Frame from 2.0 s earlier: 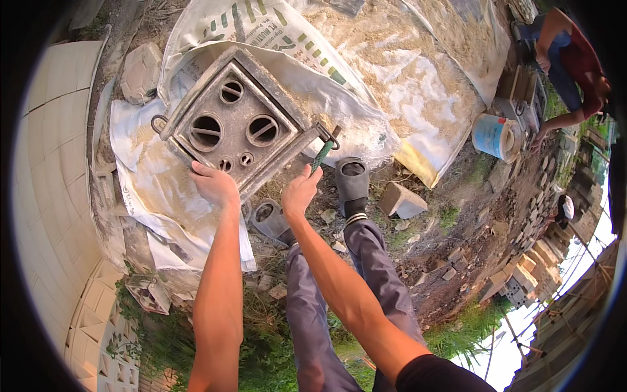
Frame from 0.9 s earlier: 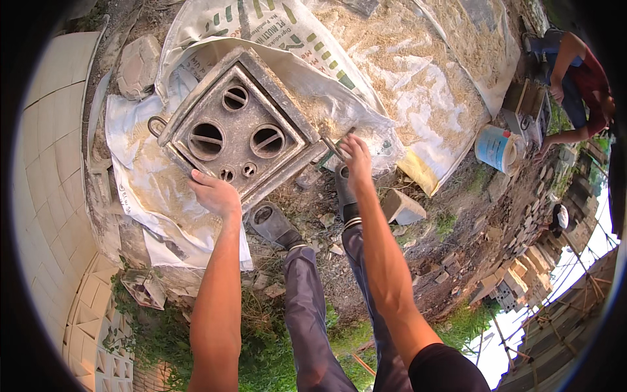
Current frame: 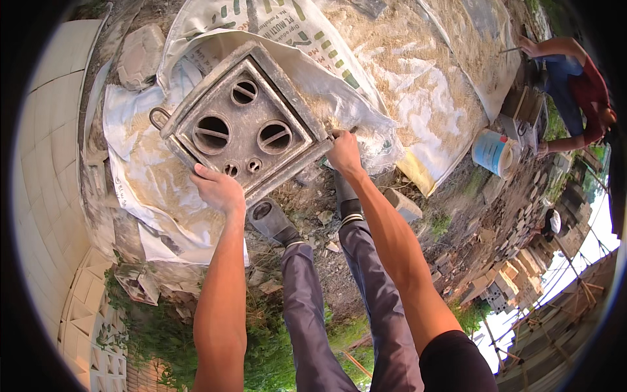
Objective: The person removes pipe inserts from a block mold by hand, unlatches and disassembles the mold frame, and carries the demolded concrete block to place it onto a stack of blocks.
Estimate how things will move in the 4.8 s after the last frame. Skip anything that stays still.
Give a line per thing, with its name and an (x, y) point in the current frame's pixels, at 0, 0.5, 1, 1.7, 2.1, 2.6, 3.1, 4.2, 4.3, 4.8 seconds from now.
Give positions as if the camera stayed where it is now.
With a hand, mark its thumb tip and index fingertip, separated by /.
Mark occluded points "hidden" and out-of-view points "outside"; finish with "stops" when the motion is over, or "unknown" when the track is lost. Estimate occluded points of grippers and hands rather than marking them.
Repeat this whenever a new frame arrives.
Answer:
right hand: (333, 144)/(328, 133) (332, 140)/(329, 133) (333, 149)/(322, 151) (326, 151)/(336, 149) (325, 146)/(326, 148) (324, 143)/(333, 135) (331, 143)/(337, 133) (329, 139)/(328, 145) (324, 143)/(328, 146) (327, 148)/(335, 135)

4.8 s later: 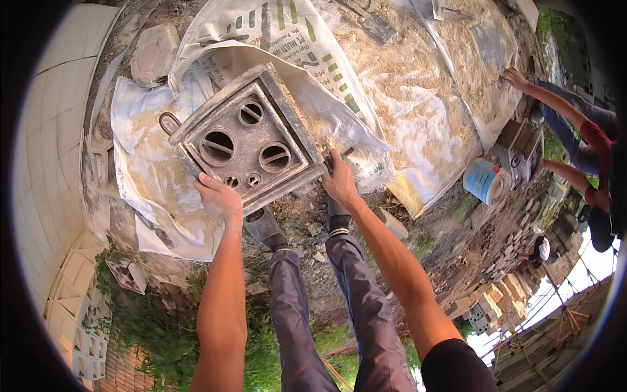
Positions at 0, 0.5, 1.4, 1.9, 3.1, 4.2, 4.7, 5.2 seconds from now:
large pipe insert with crossbar: (218, 148) (218, 148) (218, 145) (236, 140) hidden hidden hidden (223, 145)
loop-handled clamp screw: (169, 123) (169, 123) (169, 123) (169, 123) (171, 125) (180, 114) (175, 119) (174, 124)
left hand: (201, 174)/(202, 178) (205, 171)/(208, 175) (228, 163)/(214, 159) (240, 168)/(216, 164) (174, 94)/(177, 116) (195, 105)/(187, 113) (181, 118)/(193, 116) (220, 158)/(199, 151)
right hand: (322, 167)/(331, 155) (337, 157)/(341, 141) (226, 147)/(229, 135) (231, 146)/(242, 139) (199, 120)/(207, 111) (202, 122)/(212, 116) (200, 120)/(208, 109) (229, 145)/(234, 136)

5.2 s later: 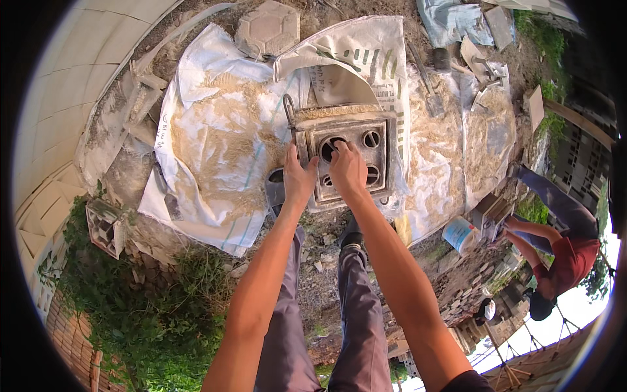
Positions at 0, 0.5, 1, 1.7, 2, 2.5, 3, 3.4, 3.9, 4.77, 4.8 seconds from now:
large pipe insert with crossbar: (332, 149) (336, 147) (336, 147) (345, 150) (352, 201) (345, 244) (320, 240) (278, 223) (367, 225) (318, 256) (314, 257)
left hand: (317, 157)/(292, 141) (321, 163)/(305, 158) (322, 165)/(305, 158) (328, 159)/(310, 149) (296, 180)/(283, 179) (333, 231)/(347, 239) (311, 239)/(318, 239) (276, 236)/(271, 230) (350, 234)/(346, 228) (311, 251)/(322, 249) (304, 253)/(315, 250)
right hand: (336, 152)/(338, 146) (334, 152)/(338, 149) (332, 162)/(340, 148) (342, 170)/(353, 155) (355, 225)/(361, 215) (344, 264)/(346, 252) (317, 257)/(319, 240) (283, 238)/(284, 225) (365, 231)/(366, 227) (336, 267)/(332, 254) (332, 268)/(328, 253)

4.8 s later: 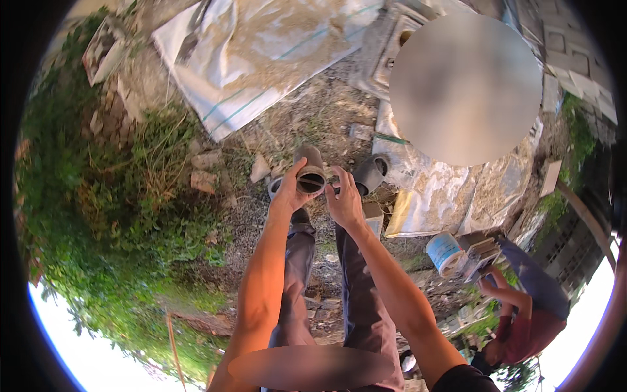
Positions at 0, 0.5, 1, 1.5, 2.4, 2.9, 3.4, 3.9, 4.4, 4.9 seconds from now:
large pipe insert with crossbar: (310, 171) (221, 147) (225, 153) stops
medium-large pipe insert with crossbar: (430, 93) (430, 93) (430, 93) (420, 88) (434, 87) (467, 142) (362, 183) (253, 184) (231, 184) (248, 168)
left hand: (302, 159)/(314, 166) (218, 158)/(215, 155) (275, 155)/(267, 149) (400, 105)/(412, 68) (399, 101)/(411, 74) (398, 139)/(390, 129) (348, 174)/(361, 183) (261, 180)/(273, 179) (237, 193)/(245, 191) (358, 128)/(353, 124)
right hand: (329, 189)/(335, 167) (236, 176)/(232, 151) (334, 154)/(328, 148) (423, 95)/(423, 89) (432, 99)/(427, 104) (460, 169)/(456, 164) (359, 202)/(361, 188) (270, 191)/(271, 188) (262, 201)/(259, 188) (409, 106)/(404, 110)

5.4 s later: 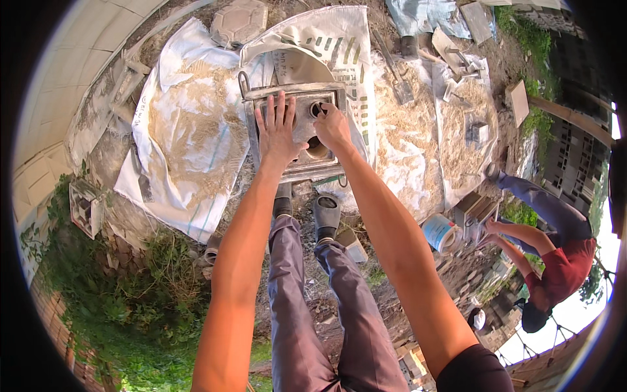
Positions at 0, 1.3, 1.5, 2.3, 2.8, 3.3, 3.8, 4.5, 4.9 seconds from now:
medium pipe insert with crossbar: (318, 110) (323, 111) (330, 111) (309, 232) (260, 268) (251, 266) stops
left hand: (307, 146)/(291, 97) (313, 148)/(294, 97) (309, 149)/(292, 97) (301, 213)/(308, 216) (254, 263)/(258, 261) (258, 269)/(259, 265) (288, 171)/(271, 150) (292, 171)/(269, 142) (284, 169)/(273, 141)
right hand: (321, 115)/(323, 109) (328, 116)/(337, 126) (346, 116)/(353, 128) (326, 255)/(319, 243) (267, 277)/(265, 264) (259, 258)/(258, 257) (298, 160)/(315, 157) (296, 163)/(314, 153) (293, 159)/(317, 145)

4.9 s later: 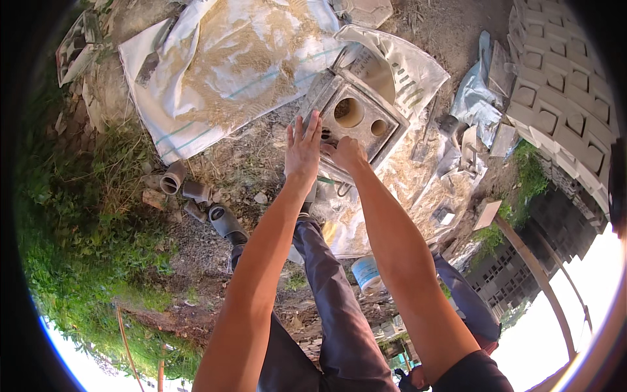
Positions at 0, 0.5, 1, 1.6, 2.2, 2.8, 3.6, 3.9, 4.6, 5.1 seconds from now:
thin pipe insert with crossbar: (331, 144) (329, 147) (329, 147) (328, 153) (328, 190) (202, 211) (192, 209) stops
right hand: (320, 146)/(343, 148) (318, 150)/(333, 158) (319, 148)/(335, 155) (325, 157)/(342, 159) (332, 200)/(343, 204) (210, 215)/(219, 213) (322, 150)/(336, 148) (317, 140)/(331, 135) (313, 145)/(335, 137) (327, 151)/(339, 147)

